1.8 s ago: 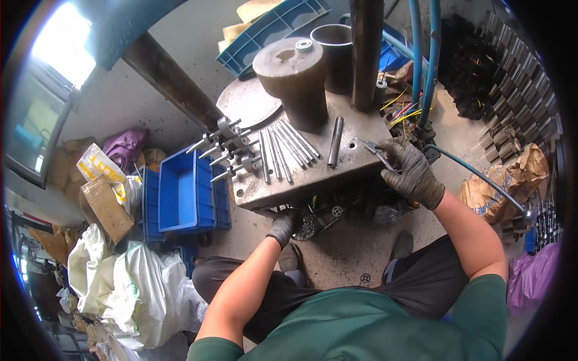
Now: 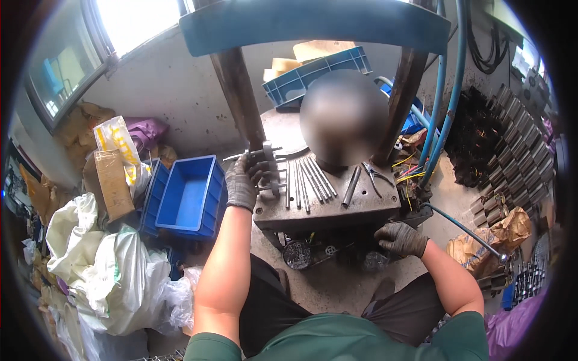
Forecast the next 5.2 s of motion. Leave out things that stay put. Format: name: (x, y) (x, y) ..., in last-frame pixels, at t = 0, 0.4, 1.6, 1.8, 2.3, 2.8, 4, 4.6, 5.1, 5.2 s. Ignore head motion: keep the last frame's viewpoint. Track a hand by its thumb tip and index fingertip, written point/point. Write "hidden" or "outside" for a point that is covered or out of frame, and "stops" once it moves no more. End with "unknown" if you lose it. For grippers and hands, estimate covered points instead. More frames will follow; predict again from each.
stack of bearings: hidden hidden hidden hidden (357, 227) (369, 227) (370, 189) (375, 178) stops
white wrapper: hidden hidden hidden hidden (356, 227) (371, 229) (363, 194) (365, 207) (157, 174) (85, 192)
left hand: (246, 157)/(254, 157) (218, 187)/(220, 181) (208, 314)/(203, 303) (210, 310)/(201, 307) (362, 224)/(356, 216) (366, 200)/(367, 208) (333, 188)/(348, 191) (362, 206)/(358, 198) (147, 186)/(153, 184) (89, 200)/(96, 200)
right hand: (385, 246)/(381, 238) (392, 259)/(385, 252) (377, 256)/(371, 246) (372, 257)/(365, 245) (352, 238)/(350, 222) (379, 224)/(367, 221) (374, 190)/(378, 168) (366, 208)/(366, 198) (384, 208)/(377, 199) (378, 212)/(372, 204)

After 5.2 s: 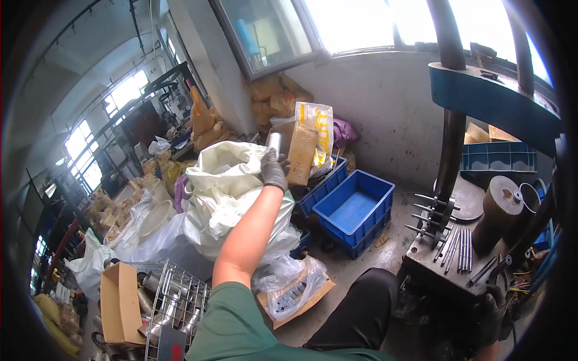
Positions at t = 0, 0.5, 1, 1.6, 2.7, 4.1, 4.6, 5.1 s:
rotor with steel shaft: (441, 202) (441, 202) (442, 203) (472, 251) (471, 277) (517, 173) (520, 177) (522, 181)
left hand: (274, 152)/(280, 157) (393, 193)/(398, 200) (431, 192)/(433, 199) (476, 260)/(475, 255) (469, 281)/(467, 278) (517, 183)/(516, 163) (520, 189)/(520, 168) (525, 192)/(526, 170)
right hand: (488, 295)/(487, 287) (494, 288)/(498, 277) (502, 274)/(509, 261) (504, 270)/(510, 261) (518, 198)/(521, 193) (465, 330)/(468, 319) (475, 353)/(479, 345) unknown

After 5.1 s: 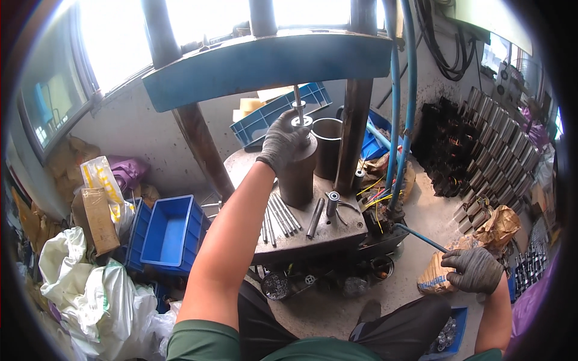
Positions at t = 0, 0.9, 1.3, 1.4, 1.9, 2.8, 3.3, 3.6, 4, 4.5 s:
blue press lever with knob: (432, 243) (418, 258) (423, 252) (420, 249) (434, 211) (422, 255) (422, 252) (422, 252) (427, 242) (431, 201)
right hand: (449, 279)/(447, 267) (428, 310)/(433, 306) (440, 295)/(439, 284) (443, 289)/(441, 276) (467, 169)/(467, 150) (437, 302)/(436, 292) (437, 301)/(436, 294) (438, 297)/(437, 289) (457, 256)/(455, 243) (448, 140)/(456, 117)

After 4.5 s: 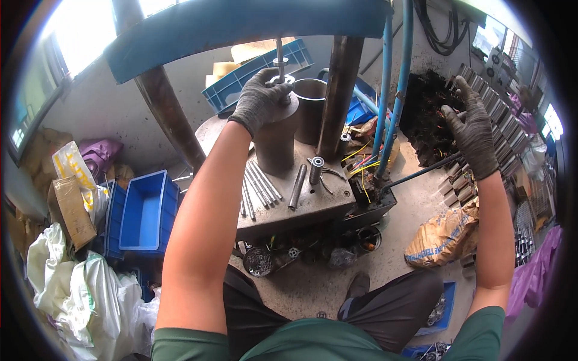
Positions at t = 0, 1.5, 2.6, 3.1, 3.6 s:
rotor with steel shaft: (282, 83) (462, 294) hidden hidden hidden
blue press lever with knob: (426, 170) (429, 223) stops
left hand: (294, 84)/(285, 74) (319, 260)/(327, 244) (222, 181)/(223, 176) (180, 177)/(190, 177) (213, 166)/(216, 167)
right hand: (447, 106)/(456, 83) (458, 297)/(458, 291) (427, 293)/(427, 285) (324, 186)/(321, 173) (318, 172)/(317, 162)

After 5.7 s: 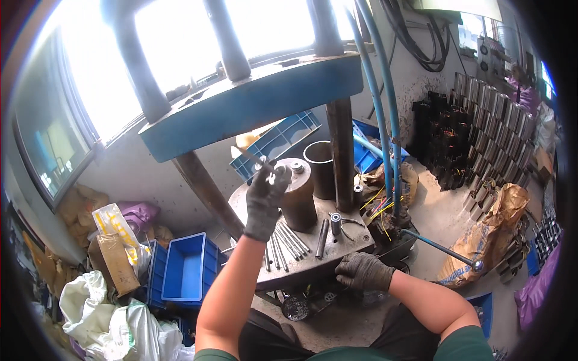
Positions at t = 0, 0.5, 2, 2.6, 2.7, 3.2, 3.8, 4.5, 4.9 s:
rotor with steel shaft: (269, 172) (290, 152) (301, 148) stops
left hand: (282, 184)/(274, 167) (299, 158)/(290, 142) (310, 152)/(301, 140) (309, 156)/(305, 145) (309, 156)/(304, 142) (304, 149)/(298, 139) (305, 146)/(301, 142) stops
right hand: (340, 279)/(340, 273) (353, 284)/(353, 277) (447, 303)/(451, 295) (450, 297)/(450, 287) (451, 301)/(448, 291) (459, 270)/(458, 255) (467, 238)/(463, 226) (456, 297)/(448, 290) (453, 292)/(447, 284)

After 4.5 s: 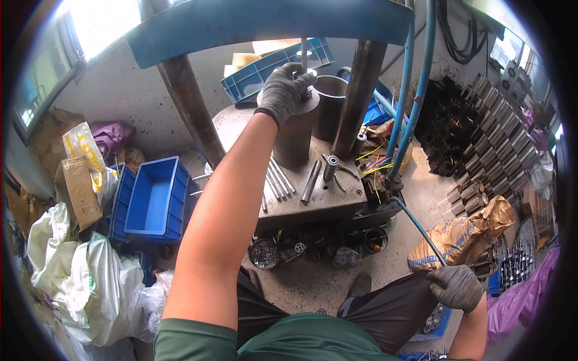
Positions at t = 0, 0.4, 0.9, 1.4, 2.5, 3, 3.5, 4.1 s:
rotor with steel shaft: (303, 79) (304, 79) (304, 78) (303, 80) (364, 254) (450, 307) hidden hidden
blue press lever with knob: (424, 233) (423, 229) (424, 231) (443, 196) (435, 228) stops
left hand: (316, 73)/(309, 70) (316, 75)/(310, 71) (316, 74)/(309, 70) (316, 76)/(308, 73) (354, 274)/(369, 240) (330, 249)/(333, 222) (333, 257)/(335, 231) (274, 186)/(276, 177)
right hand: (437, 286)/(431, 276) (438, 280)/(432, 269) (436, 285)/(433, 275) (487, 160)/(487, 148) (365, 288)/(391, 257) (456, 301)/(453, 294) outside (445, 299)/(447, 293)

